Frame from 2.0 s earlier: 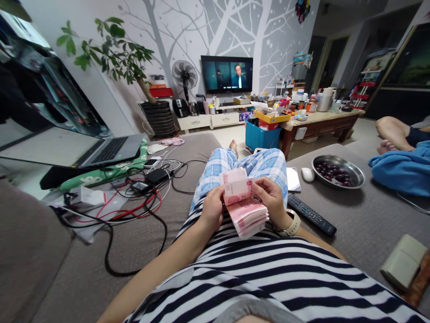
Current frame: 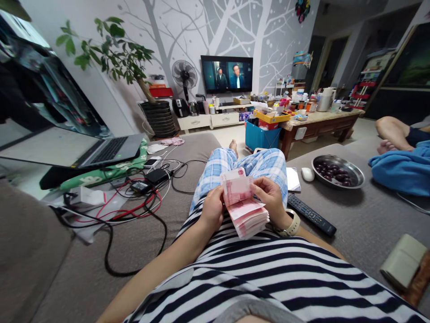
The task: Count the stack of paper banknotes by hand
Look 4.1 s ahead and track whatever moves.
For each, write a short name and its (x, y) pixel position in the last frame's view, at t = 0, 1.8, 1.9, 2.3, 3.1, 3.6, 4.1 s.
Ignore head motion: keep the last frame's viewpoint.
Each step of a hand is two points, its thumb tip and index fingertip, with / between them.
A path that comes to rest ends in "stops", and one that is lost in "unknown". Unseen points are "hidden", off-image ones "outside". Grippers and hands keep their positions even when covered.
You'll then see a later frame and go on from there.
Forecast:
stack of paper banknotes: (244, 205) (244, 199) (245, 197) (246, 198) (244, 196) (242, 199) (243, 203)
left hand: (228, 185)/(233, 187) (226, 175)/(229, 175) (225, 172)/(229, 172) (229, 173)/(234, 171) (230, 169)/(234, 170) (227, 175)/(239, 175) (230, 181)/(239, 179)
right hand: (251, 185)/(252, 191) (251, 179)/(253, 185) (252, 177)/(254, 182) (256, 179)/(257, 186) (248, 162)/(253, 174) unknown

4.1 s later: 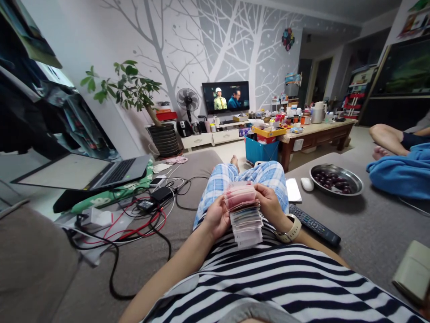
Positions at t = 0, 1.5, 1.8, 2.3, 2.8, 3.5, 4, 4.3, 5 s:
stack of paper banknotes: (244, 214) (230, 210) (217, 203) (218, 205) (218, 205) (218, 204) (217, 202) stops
left hand: (231, 193)/(239, 191) (223, 196)/(226, 174) (209, 188)/(209, 170) (210, 184)/(212, 176) (207, 184)/(210, 175) (208, 182)/(210, 178) (205, 179)/(209, 174) (204, 179)/(207, 174) (202, 179)/(206, 173)
right hand: (250, 190)/(249, 197) (229, 206)/(228, 204) (231, 221)/(229, 204) (232, 230)/(226, 217) (231, 228)/(224, 216) (229, 225)/(224, 214) (228, 222)/(224, 211) (227, 226)/(222, 210) (228, 232)/(223, 197)

